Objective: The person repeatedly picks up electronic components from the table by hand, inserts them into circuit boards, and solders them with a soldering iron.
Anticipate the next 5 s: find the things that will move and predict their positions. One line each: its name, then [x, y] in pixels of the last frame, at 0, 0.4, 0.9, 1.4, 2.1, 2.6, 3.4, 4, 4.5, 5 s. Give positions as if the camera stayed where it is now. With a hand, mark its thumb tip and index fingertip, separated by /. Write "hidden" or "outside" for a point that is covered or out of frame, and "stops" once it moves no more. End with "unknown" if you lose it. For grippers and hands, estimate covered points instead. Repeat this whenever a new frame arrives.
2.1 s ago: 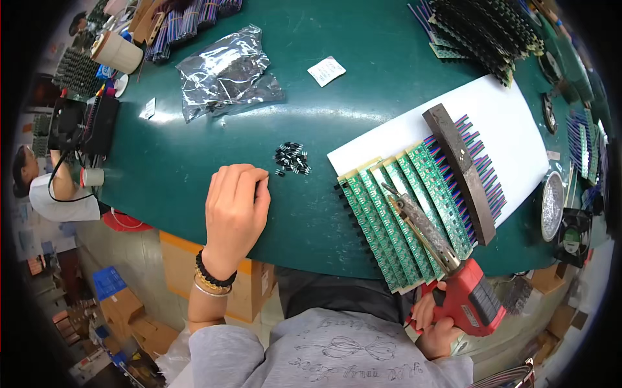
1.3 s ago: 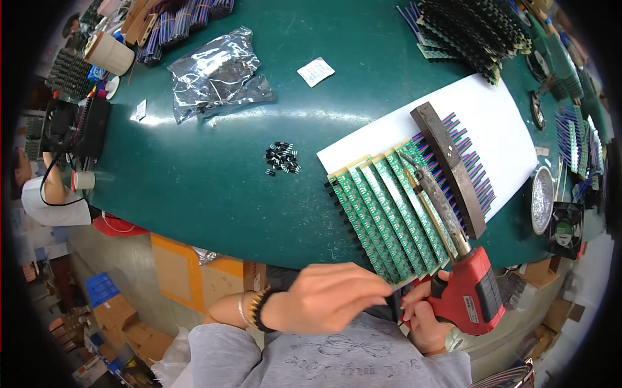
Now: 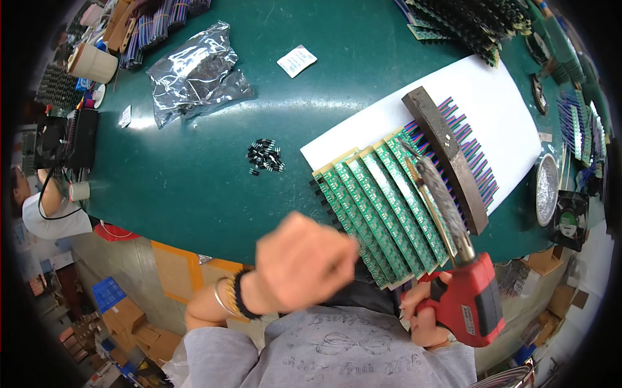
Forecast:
red soldering gun: [469, 273] [471, 287] [442, 290] [447, 293] [445, 294] [480, 304] [534, 263] [498, 271] [455, 248] [454, 266]
left hand: [344, 247]/[348, 240] [319, 198]/[319, 191] [319, 198]/[319, 191] [320, 198]/[319, 193] [319, 197]/[319, 193] [308, 195]/[312, 191] [256, 182]/[252, 169] [324, 260]/[327, 256] [388, 309]/[403, 301] [354, 267]/[362, 260]
right hand: [422, 317]/[449, 277] [448, 340]/[450, 280] [437, 342]/[421, 322] [436, 340]/[421, 322] [433, 337]/[419, 321] [451, 330]/[447, 310] [516, 295]/[518, 255] [444, 307]/[465, 263] [399, 306]/[420, 257] [404, 305]/[422, 260]

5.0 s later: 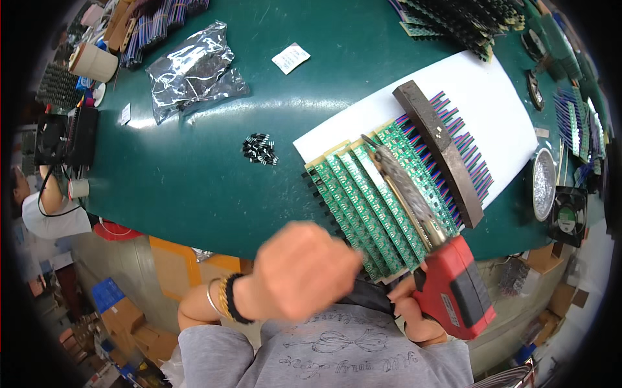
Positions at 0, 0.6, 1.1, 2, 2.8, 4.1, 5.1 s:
red soldering gun: [447, 260] [452, 295] [440, 292] [452, 301] [457, 272] [464, 259] [477, 282]
left hand: [343, 258]/[350, 251] [319, 198]/[318, 195] [318, 198]/[319, 194] [319, 197]/[318, 195] [246, 175]/[246, 164] [375, 316]/[391, 300] [323, 208]/[326, 202]
right hand: [397, 299]/[414, 253] [440, 343]/[430, 288] [431, 331]/[420, 320] [449, 297]/[430, 308] [445, 320]/[436, 269] [396, 302]/[421, 262] [438, 340]/[446, 268]

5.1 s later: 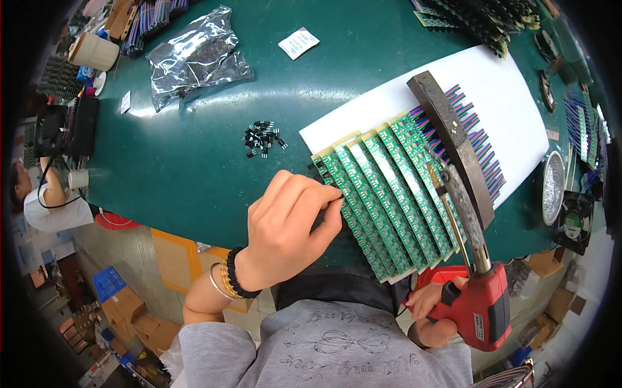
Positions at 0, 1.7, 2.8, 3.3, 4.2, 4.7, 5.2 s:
red soldering gun: [484, 285] [449, 302] [437, 282] [444, 287] [456, 279] [455, 277] [457, 273]
left hand: [330, 203]/[334, 197] [330, 200]/[333, 196] [329, 200]/[330, 197] [330, 199]/[330, 197] [250, 160]/[248, 153] [252, 164]/[250, 162] [276, 207]/[281, 202]
right hand: [442, 343]/[453, 269] [450, 343]/[426, 326] [406, 322]/[412, 314] [428, 339]/[413, 311] [447, 333]/[436, 273] [444, 334]/[433, 274] [418, 320]/[430, 267]

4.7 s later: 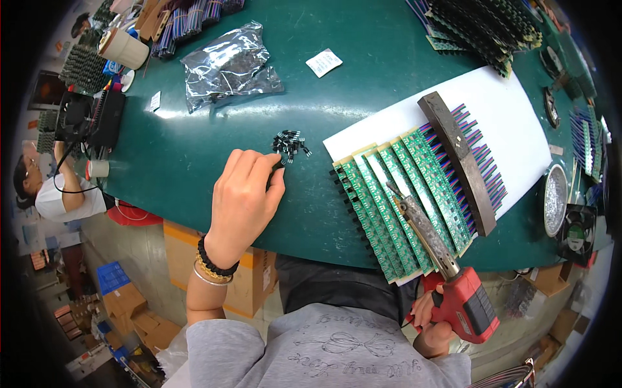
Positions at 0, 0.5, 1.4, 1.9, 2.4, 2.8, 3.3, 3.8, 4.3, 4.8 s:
red soldering gun: [459, 285] [460, 279] [453, 267] [476, 301] [455, 316] [449, 317] [451, 311] [453, 319] [558, 256] [550, 264]
small black three-legged component: [280, 163] hidden hidden [361, 210] [362, 211] [362, 211] [362, 210] hidden hidden hidden
left hand: [276, 169]/[275, 167] [297, 209]/[302, 203] [375, 314]/[395, 294] [348, 215]/[350, 210] [350, 215]/[353, 210] [350, 215]/[353, 210] [351, 214]/[353, 211] [346, 215]/[350, 211] [337, 210]/[342, 206] [292, 166]/[288, 157]
right hand: [446, 339]/[438, 283] [422, 324]/[435, 274] [403, 304]/[408, 296] [437, 344]/[448, 289] [437, 358]/[434, 318] [427, 348]/[423, 334] [442, 342]/[428, 322] [446, 356]/[427, 326] [539, 278]/[542, 263] [533, 293]/[535, 258]

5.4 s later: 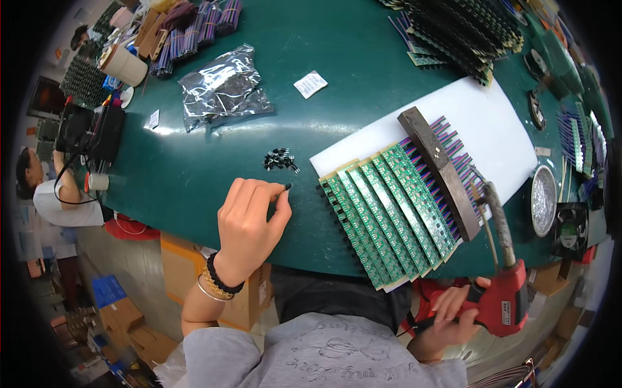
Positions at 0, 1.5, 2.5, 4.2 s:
red soldering gun: [508, 280] [474, 271] [457, 265] [449, 326]
small black three-legged component: hidden [261, 174] hidden [353, 228]
small black three-legged component: [288, 186] hidden [263, 192] [263, 192]
left hand: [278, 190]/[278, 190] [257, 179]/[255, 177] [379, 310]/[396, 299] [341, 234]/[344, 229]
right hand: [476, 317]/[483, 271] [431, 309]/[446, 269] [397, 310]/[420, 271] [437, 346]/[423, 343]

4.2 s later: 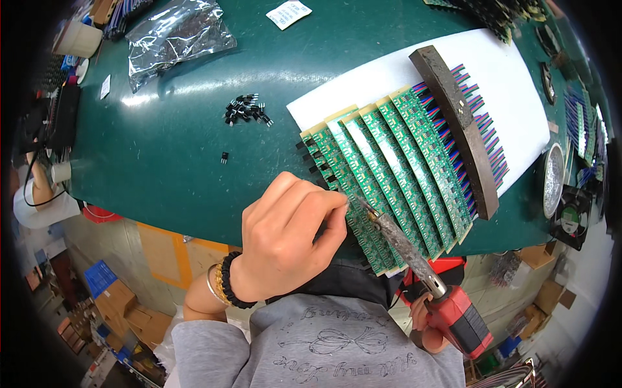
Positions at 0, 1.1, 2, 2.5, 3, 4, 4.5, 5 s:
red soldering gun: [447, 303] [444, 297] [457, 295] [462, 284] [453, 240] [476, 276] [443, 303] [441, 307]
small black three-legged component: [224, 157] [224, 157] [224, 157] [230, 155] [267, 175] [357, 224] [353, 211] [353, 210]
left hand: [331, 208]/[337, 203] [330, 206]/[337, 203] [322, 206]/[325, 202] [223, 160]/[221, 157] [387, 306]/[405, 302] [336, 221]/[343, 219] [337, 214]/[344, 208] [339, 215]/[344, 210]
right hand: [435, 325]/[419, 319] [445, 326]/[419, 306] [445, 328]/[428, 279] [443, 330]/[439, 276] [395, 308]/[412, 253] [426, 339]/[440, 277] [444, 329]/[424, 314] [430, 342]/[426, 317]

